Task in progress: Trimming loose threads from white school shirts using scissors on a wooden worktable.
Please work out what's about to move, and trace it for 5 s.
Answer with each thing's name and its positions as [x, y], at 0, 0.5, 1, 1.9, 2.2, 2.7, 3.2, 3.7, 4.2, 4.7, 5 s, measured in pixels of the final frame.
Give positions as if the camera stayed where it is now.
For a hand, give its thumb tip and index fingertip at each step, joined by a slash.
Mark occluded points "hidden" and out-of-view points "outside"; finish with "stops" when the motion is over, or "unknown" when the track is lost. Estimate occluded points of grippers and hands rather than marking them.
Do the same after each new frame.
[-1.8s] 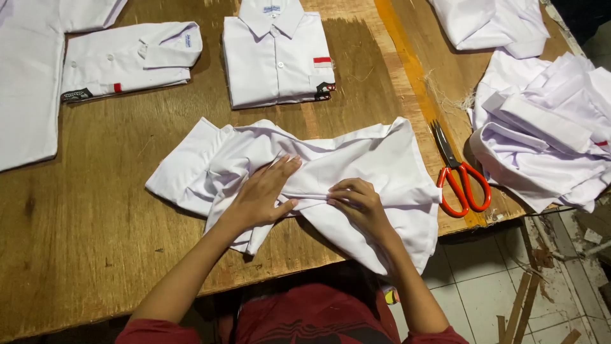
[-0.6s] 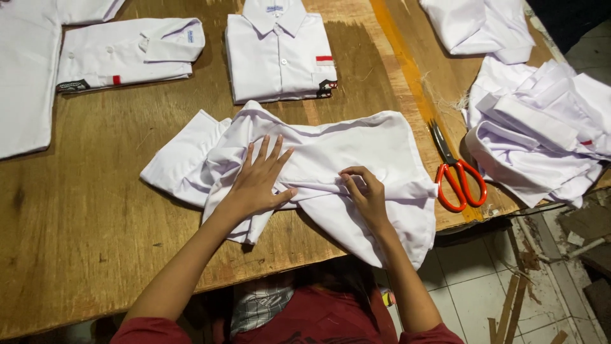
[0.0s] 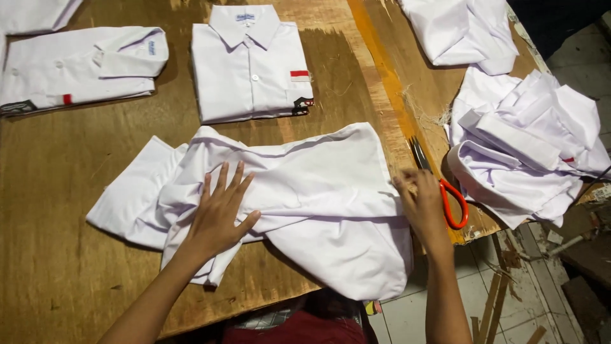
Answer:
unfolded white school shirt: [277, 199] [277, 192] [266, 198] [274, 192] [264, 189] [266, 186] [266, 186] [250, 180] stops
red-handled scissors: [432, 180] [432, 180] [432, 180] [432, 180] [432, 180] [431, 179] [427, 183] [410, 197] [415, 189] [409, 189] [410, 193]
left hand: [259, 213]/[252, 174] [250, 230]/[252, 192] [206, 260]/[200, 215] [275, 231]/[284, 200] [318, 203]/[322, 175] [350, 203]/[352, 191] [360, 198]/[368, 172] [359, 181]/[356, 180] [356, 173]/[350, 172] [359, 177]/[351, 175] [354, 170]/[351, 170]
right hand: [396, 180]/[403, 176] [412, 183]/[419, 178] [387, 188]/[392, 180] [376, 188]/[374, 177] [383, 185]/[381, 173] [436, 192]/[441, 185] [426, 197]/[444, 193] [407, 216]/[426, 195] [416, 202]/[430, 182] [413, 203]/[425, 182] [418, 207]/[426, 185]

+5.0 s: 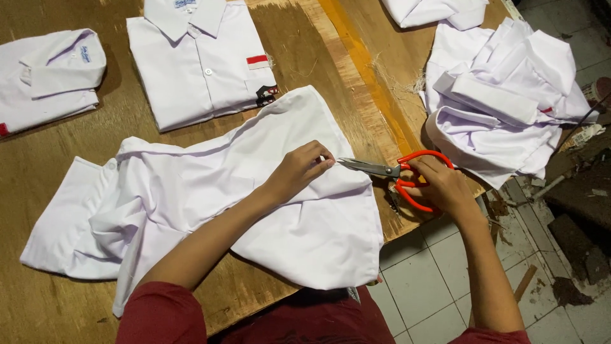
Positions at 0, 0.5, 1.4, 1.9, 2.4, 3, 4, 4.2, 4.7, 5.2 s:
unfolded white school shirt: [220, 189] [219, 190] [222, 187] [216, 186] [214, 194] [207, 192] [205, 189] stops
red-handled scissors: [395, 172] [399, 171] [383, 191] [378, 195] [368, 199] [337, 209] [328, 210] [328, 209] [327, 214] [351, 219]
left hand: [332, 161]/[330, 161] [331, 159]/[329, 162] [373, 131]/[366, 130] [299, 160]/[299, 158] [266, 186]/[267, 182] [265, 179]/[264, 179] [262, 180]/[263, 177] [262, 180]/[264, 178] [338, 147]/[335, 147] [357, 134]/[354, 129]
right hand: [404, 187]/[410, 164] [412, 189]/[410, 167] [391, 211]/[393, 188] [384, 214]/[385, 191] [373, 221]/[376, 196] [344, 233]/[348, 206] [332, 234]/[335, 208] [333, 234]/[336, 209] [332, 237]/[335, 210] [354, 243]/[359, 215]

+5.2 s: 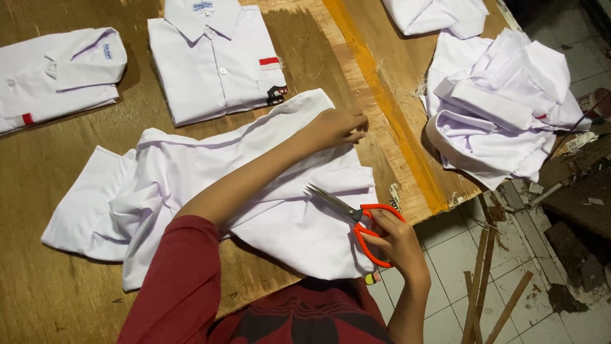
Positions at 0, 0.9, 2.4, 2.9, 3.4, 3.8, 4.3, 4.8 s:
unfolded white school shirt: [224, 177] [228, 201] [227, 194] [229, 200] [228, 200] [228, 198] stops
red-handled scissors: [357, 215] [328, 208] [320, 198] [305, 204] [309, 208] [301, 210] [299, 208] [295, 205]
left hand: [365, 135]/[362, 131] [263, 182]/[255, 181] [247, 217]/[238, 218] [211, 212]/[215, 203] [218, 212]/[214, 212] [219, 251]/[212, 233] [227, 210]/[225, 210] [222, 204]/[221, 203]
right hand: [359, 238]/[365, 212] [335, 230]/[337, 205] [323, 217]/[326, 196] [312, 220]/[312, 200] [315, 235]/[318, 202] [300, 244]/[307, 198] [306, 226]/[309, 198] [306, 222]/[304, 196]

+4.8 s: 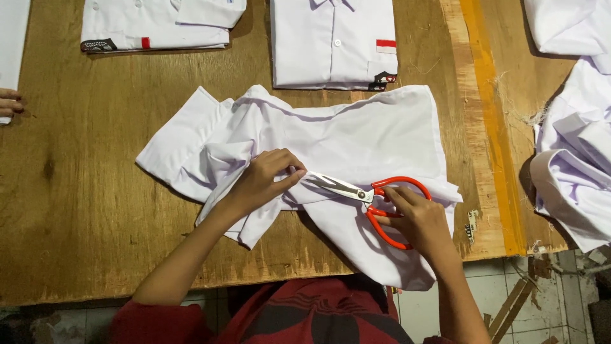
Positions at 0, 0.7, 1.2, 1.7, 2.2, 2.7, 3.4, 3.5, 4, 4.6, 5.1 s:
unfolded white school shirt: [310, 166] [311, 167] [311, 171] [306, 176] [314, 181] [314, 175] [324, 176] [327, 174] [323, 175] [321, 194] [308, 210]
red-handled scissors: [368, 196] [356, 188] [364, 182] [380, 198] [389, 199] [393, 199] [498, 185] [498, 181] [506, 183] [516, 207] [516, 207]
left hand: [303, 174]/[302, 172] [307, 175]/[304, 174] [305, 191]/[304, 189] [265, 250]/[283, 225] [295, 254]/[300, 233] [282, 144]/[292, 133] [300, 147]/[302, 150] [318, 162]/[323, 158] [328, 213]/[341, 206] [250, 248]/[264, 240] [263, 281]/[269, 265]
right hand: [374, 216]/[381, 190] [367, 208]/[370, 180] [369, 200]/[375, 174] [380, 211]/[391, 187] [384, 207]/[396, 184] [383, 205]/[397, 183] [473, 192]/[498, 181] [472, 188]/[495, 178] [478, 180]/[484, 176] [494, 197]/[502, 196] [441, 248]/[452, 231]

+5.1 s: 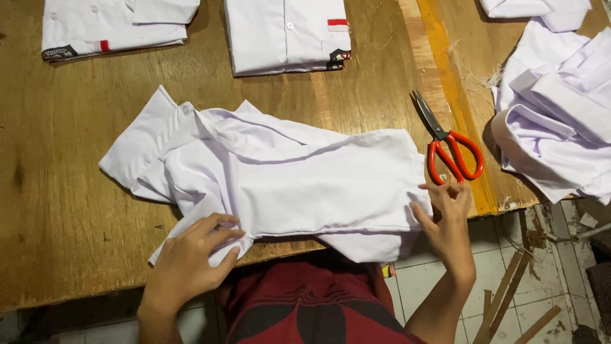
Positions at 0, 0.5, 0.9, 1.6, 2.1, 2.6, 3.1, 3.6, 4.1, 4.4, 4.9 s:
unfolded white school shirt: [277, 182] [280, 180] [274, 185] [297, 80] [290, 161] [289, 159] [283, 157] [276, 155] [269, 156] [268, 151] [270, 146]
left hand: [235, 251]/[241, 237] [265, 199]/[266, 198] [194, 180]/[151, 165] [161, 122]/[129, 91] [201, 249]/[150, 210] [222, 178]/[246, 154] [197, 122]/[199, 128] [196, 136]/[193, 133] [358, 146]/[357, 132] [366, 140]/[365, 132] [371, 133]/[369, 130]
right hand: [412, 207]/[421, 189] [418, 193]/[414, 196] [423, 183]/[426, 196] [479, 67]/[472, 74] [443, 198]/[459, 178] [370, 158]/[361, 137] [387, 152]/[391, 146] [414, 139]/[418, 132] [379, 141]/[376, 129] [377, 135]/[375, 131] [380, 133]/[379, 129]

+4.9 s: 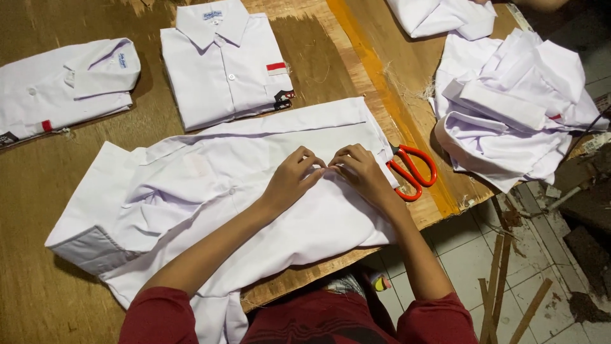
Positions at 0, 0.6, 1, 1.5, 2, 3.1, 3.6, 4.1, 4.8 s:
unfolded white school shirt: [229, 201] [240, 191] [240, 191] [236, 192] [223, 199] [222, 193] stops
red-handled scissors: [396, 153] [406, 150] [413, 150] [405, 171] [376, 195] [357, 209] [355, 205] [353, 203] [351, 200]
left hand: [323, 170]/[321, 167] [394, 218]/[400, 191] [385, 219]/[396, 190] [340, 172]/[343, 162] [322, 168]/[321, 167] [316, 161]/[314, 162] [317, 163]/[314, 163] [316, 164]/[313, 165] [313, 158]/[311, 161]
right hand: [333, 167]/[331, 163] [399, 175]/[418, 156] [405, 168]/[425, 166] [391, 192]/[403, 180] [372, 214]/[388, 196] [362, 228]/[373, 210] [360, 226]/[370, 206] [358, 225]/[369, 205] [355, 222]/[367, 203]

